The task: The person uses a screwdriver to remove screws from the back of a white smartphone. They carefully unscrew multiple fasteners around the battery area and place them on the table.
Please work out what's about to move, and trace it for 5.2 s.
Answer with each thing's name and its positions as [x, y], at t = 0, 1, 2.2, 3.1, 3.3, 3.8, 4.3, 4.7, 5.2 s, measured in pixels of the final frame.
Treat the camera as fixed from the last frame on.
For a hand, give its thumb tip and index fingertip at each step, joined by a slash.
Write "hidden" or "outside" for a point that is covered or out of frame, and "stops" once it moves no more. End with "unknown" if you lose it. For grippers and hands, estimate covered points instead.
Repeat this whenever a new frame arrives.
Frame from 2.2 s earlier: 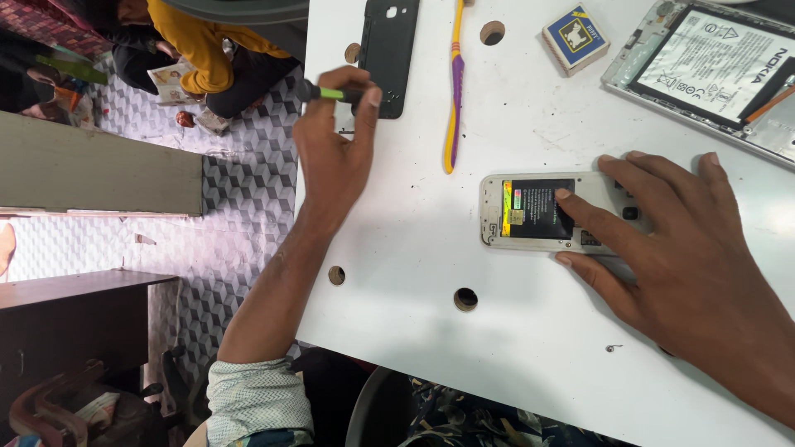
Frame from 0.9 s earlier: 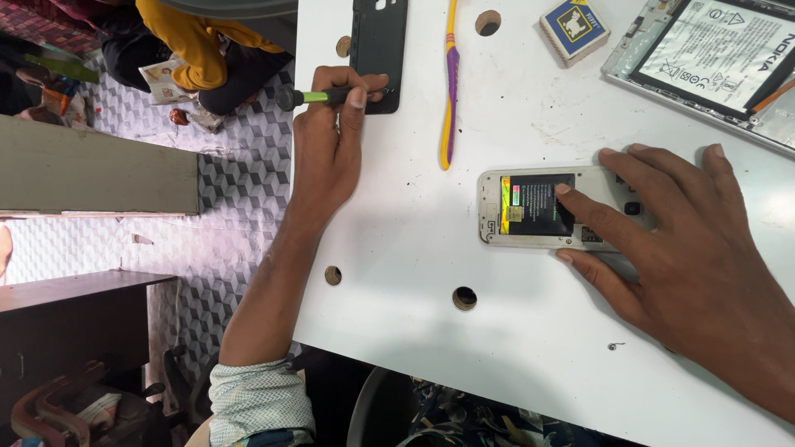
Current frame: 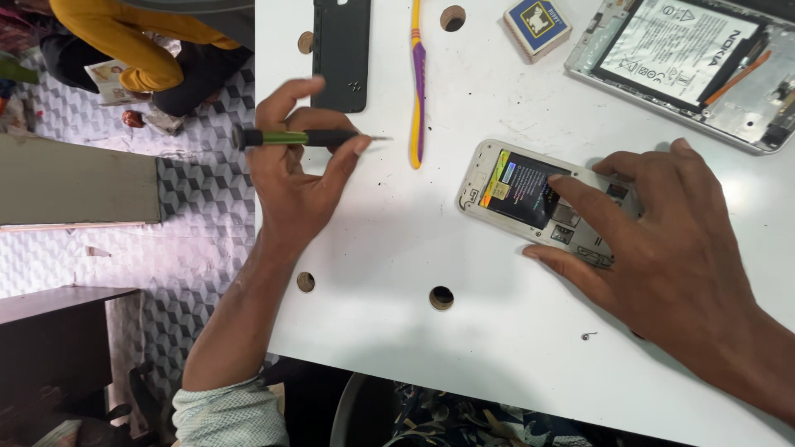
green and black screwdriver: [304, 138] [444, 216] [385, 197] [411, 198] [416, 200] [459, 221] [473, 222] [477, 216] [516, 224]
left hand: [366, 140]/[338, 104] [424, 212]/[460, 176] [330, 195]/[424, 184] [361, 192]/[445, 184] [367, 196]/[445, 184] [486, 240]/[473, 218] [499, 245]/[484, 221] [503, 238]/[484, 208] [521, 252]/[531, 232]
right hand: [545, 269]/[569, 187] [542, 279]/[571, 180] [553, 278]/[549, 205] [550, 268]/[556, 200] [544, 273]/[556, 202] [535, 284]/[549, 201] [538, 282]/[551, 202] [539, 282]/[552, 203] [545, 280]/[551, 201]

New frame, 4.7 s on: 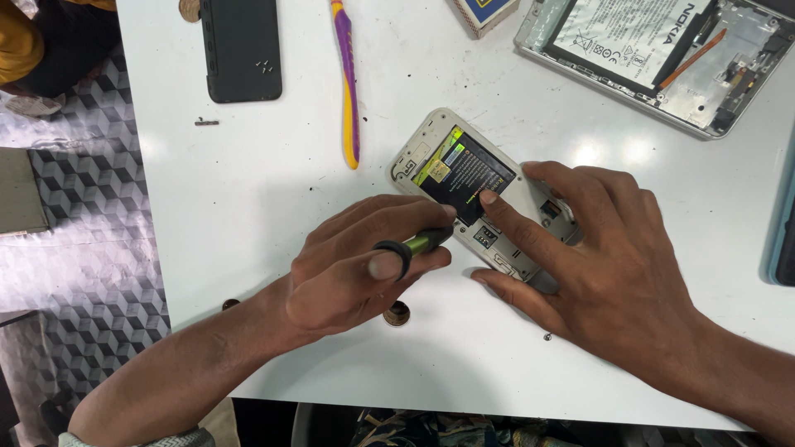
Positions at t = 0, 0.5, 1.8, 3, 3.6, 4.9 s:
green and black screwdriver: [417, 243] [462, 256] [440, 268] [433, 251] [445, 253] [434, 258]
left hand: [448, 261]/[425, 242] [469, 280]/[482, 275] [493, 277]/[476, 263] [461, 282]/[449, 256] [467, 272]/[466, 262] [477, 286]/[447, 267]

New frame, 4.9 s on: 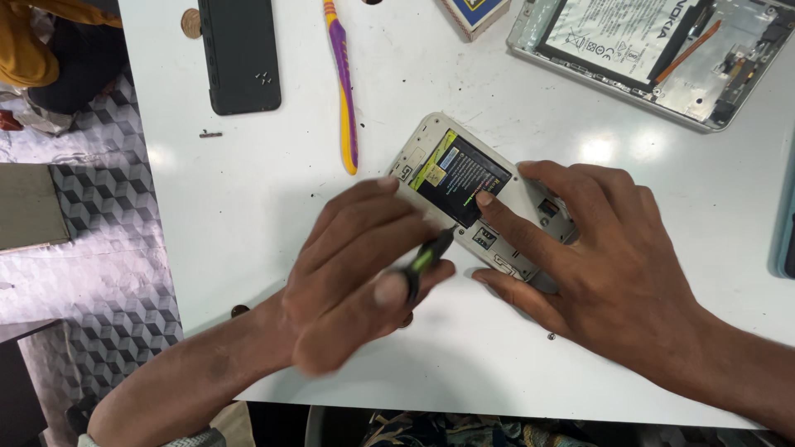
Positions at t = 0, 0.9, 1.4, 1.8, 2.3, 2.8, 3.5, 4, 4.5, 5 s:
green and black screwdriver: [422, 261] [440, 270] [433, 267] [434, 274] [423, 269] stops
left hand: [469, 287]/[430, 271] [464, 288]/[444, 273] [461, 290]/[443, 274] [458, 288]/[437, 276] [458, 288]/[428, 276] [456, 289]/[429, 274] stops

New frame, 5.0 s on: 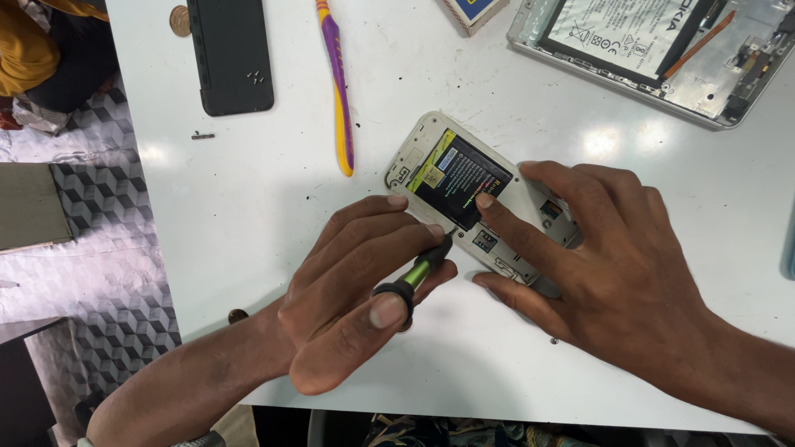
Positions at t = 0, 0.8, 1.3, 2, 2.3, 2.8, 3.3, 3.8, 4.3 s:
green and black screwdriver: [416, 274] [432, 294] [423, 282] [191, 229] [111, 85] [145, 70] [185, 49] [148, 60] [152, 61]
left hand: [452, 295]/[426, 271] [470, 293]/[431, 306] [464, 291]/[413, 292] [295, 210]/[170, 167] [169, 102]/[11, 88] [194, 77]/[100, 45] [235, 82]/[213, 70] [211, 82]/[166, 44] [217, 84]/[173, 43]

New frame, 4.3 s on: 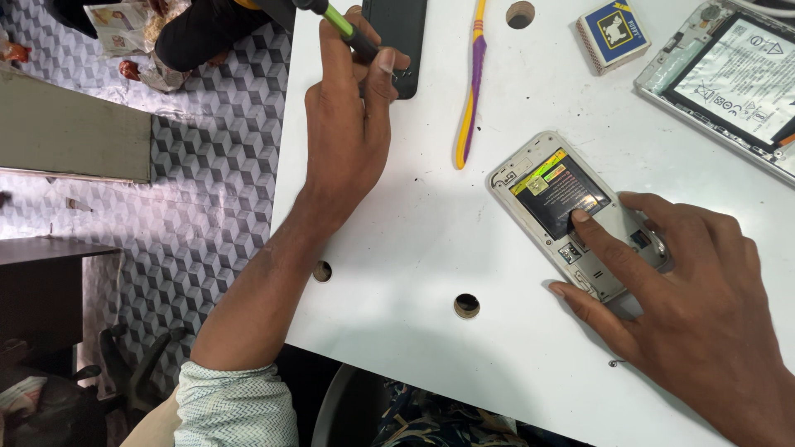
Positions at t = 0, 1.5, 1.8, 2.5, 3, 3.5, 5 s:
green and black screwdriver: [343, 26] [377, 51] [409, 77] [490, 117] [429, 129] [449, 187] [496, 191]
white smartphone with exposed battery: [575, 216] [566, 213] [568, 212] [573, 218] [577, 223] [563, 196] [572, 212]
left hand: [385, 57]/[361, 16] [435, 93]/[324, 15] [451, 114]/[374, 49] [515, 154]/[476, 89] [465, 161]/[407, 102] [478, 212]/[437, 131] [506, 223]/[518, 148]
right hand: [566, 307]/[593, 234] [572, 303]/[599, 215] [563, 310]/[598, 217] unknown

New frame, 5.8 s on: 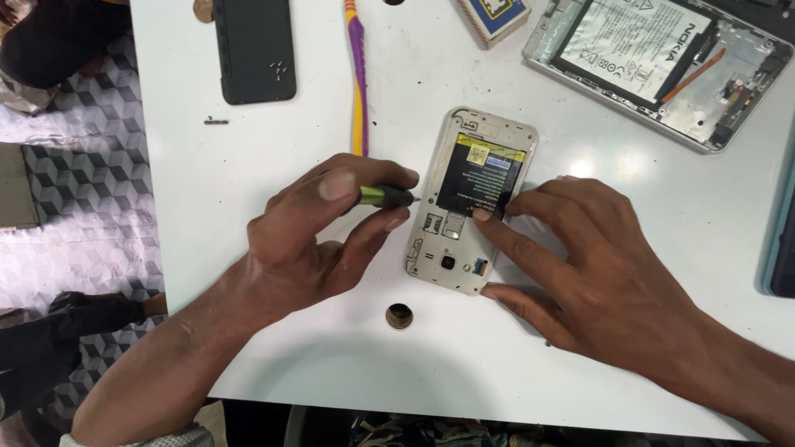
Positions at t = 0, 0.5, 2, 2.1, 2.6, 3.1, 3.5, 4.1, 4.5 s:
green and black screwdriver: [374, 196] [375, 200] [368, 203] [370, 203] [370, 208] [391, 230] [405, 243] [426, 246] [445, 261]
white smartphone with exposed battery: [471, 201] [470, 206] [457, 220] [457, 219] [482, 209] [491, 202] stops
left hand: [402, 216]/[370, 154] [402, 219]/[370, 156] [400, 223]/[366, 160] [401, 224]/[375, 159] [400, 228]/[369, 169] [415, 249]/[398, 203] [430, 259]/[399, 222] [436, 257]/[429, 233] [449, 287]/[467, 258]
right hand: [494, 307]/[483, 228] [493, 303]/[498, 196] [501, 274]/[487, 193] [495, 276]/[466, 211] [499, 281]/[492, 198] [496, 275]/[507, 187] [496, 275]/[507, 187] unknown

